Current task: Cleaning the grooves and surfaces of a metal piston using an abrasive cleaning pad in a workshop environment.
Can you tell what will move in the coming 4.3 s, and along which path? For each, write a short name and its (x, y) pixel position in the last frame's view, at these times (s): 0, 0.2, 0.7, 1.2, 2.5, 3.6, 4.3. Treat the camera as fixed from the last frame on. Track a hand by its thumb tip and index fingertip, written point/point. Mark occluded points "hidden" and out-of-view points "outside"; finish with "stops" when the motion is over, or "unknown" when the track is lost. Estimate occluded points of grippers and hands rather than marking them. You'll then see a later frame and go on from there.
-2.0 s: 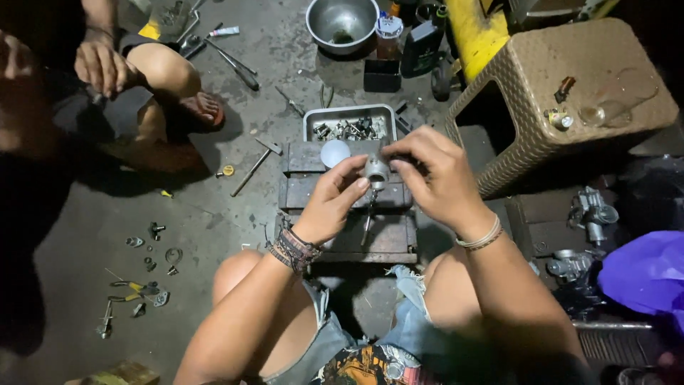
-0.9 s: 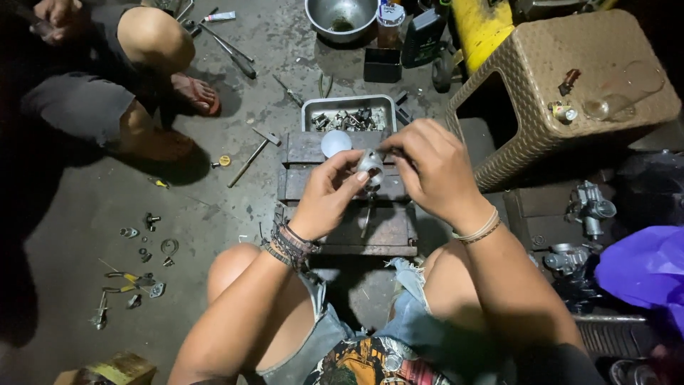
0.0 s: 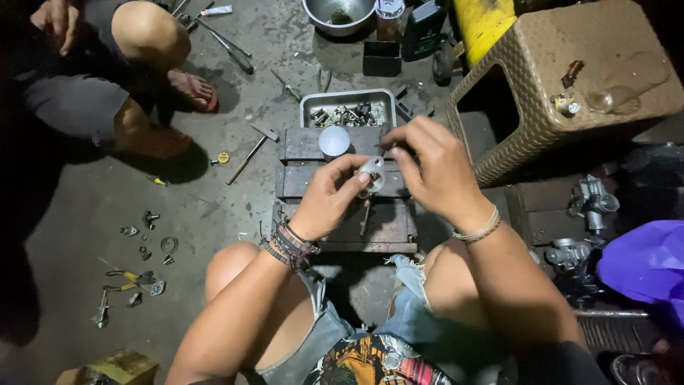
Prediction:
silver flanged metal engine part: (372, 174) (373, 177) (368, 166) (367, 160) (371, 176) (359, 162) (363, 159)
left hand: (364, 175)/(374, 162) (367, 174)/(375, 161) (356, 168)/(364, 149) (353, 167)/(357, 141) (360, 180)/(354, 132) (351, 172)/(349, 146) (357, 164)/(354, 146)
right hand: (395, 151)/(386, 144) (390, 158)/(382, 151) (390, 154)/(386, 141) (393, 145)/(392, 138) (386, 157)/(380, 159) (384, 143)/(381, 140) (383, 142)/(383, 135)

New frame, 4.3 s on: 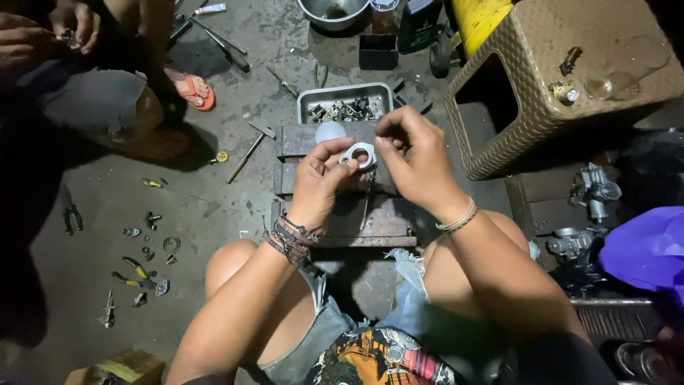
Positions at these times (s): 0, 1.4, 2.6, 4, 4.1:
silver flanged metal engine part: (359, 156) (361, 158) (359, 151) (359, 173) (358, 166)
small dark abrasive pad: (378, 139) (378, 133) (378, 128) (365, 156) (371, 148)
left hand: (354, 161)/(350, 143) (354, 164)/(345, 147) (352, 160)/(341, 143) (352, 179)/(344, 121) (348, 173)/(340, 118)
right hand: (378, 138)/(378, 131) (383, 133)/(384, 127) (385, 126)/(381, 123) (375, 152)/(371, 150) (379, 144)/(380, 139)

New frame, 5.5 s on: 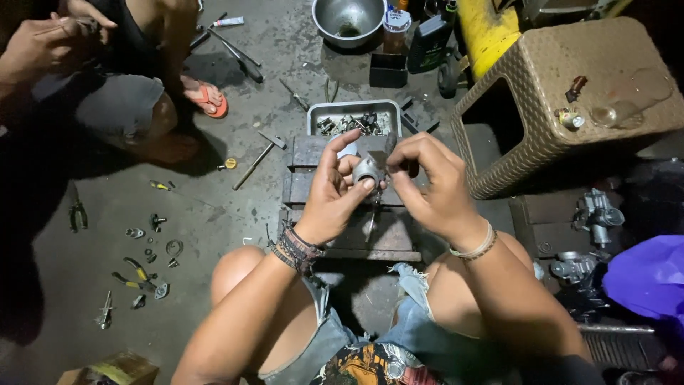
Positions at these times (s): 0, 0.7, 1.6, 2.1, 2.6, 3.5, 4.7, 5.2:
silver flanged metal engine part: (368, 174) (362, 176) (362, 171) (366, 177) (368, 178) (374, 189) (367, 171) (369, 178)
small dark abrasive pad: (381, 160) (380, 169) (392, 162) (384, 168) (380, 167) (381, 175) (387, 157) (383, 168)
left hand: (369, 181)/(354, 132) (369, 180)/(344, 129) (367, 176)/(344, 135) (375, 187)/(355, 143) (370, 185)/(354, 145) (377, 195)/(363, 141) (369, 178)/(349, 134) (371, 184)/(351, 148)
right hand: (394, 161)/(391, 164) (384, 169)/(380, 170) (398, 159)/(398, 160) (392, 167)/(387, 164) (389, 174)/(386, 166) (392, 177)/(388, 177) (398, 164)/(400, 154) (390, 175)/(392, 155)

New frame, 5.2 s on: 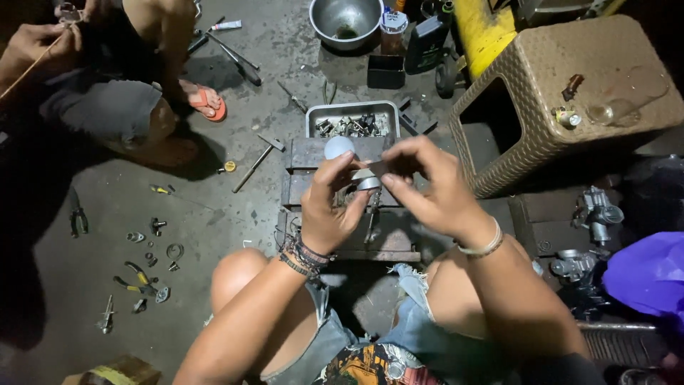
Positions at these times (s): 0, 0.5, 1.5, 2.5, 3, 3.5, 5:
silver flanged metal engine part: (366, 179) (365, 172) (350, 172) (350, 172) (353, 168) stops
small dark abrasive pad: (379, 169) (392, 158) (368, 175) (367, 174) (370, 167) stops
left hand: (368, 185)/(347, 149) (366, 185)/(358, 170) (358, 170)/(356, 165) (360, 173)/(350, 176) (366, 175)/(351, 173) (367, 172)/(351, 168) (367, 168)/(353, 168)
right hand: (386, 176)/(388, 155) (394, 169)/(396, 147) (378, 178)/(371, 172) (379, 177)/(371, 173) (376, 172)/(374, 169) stops

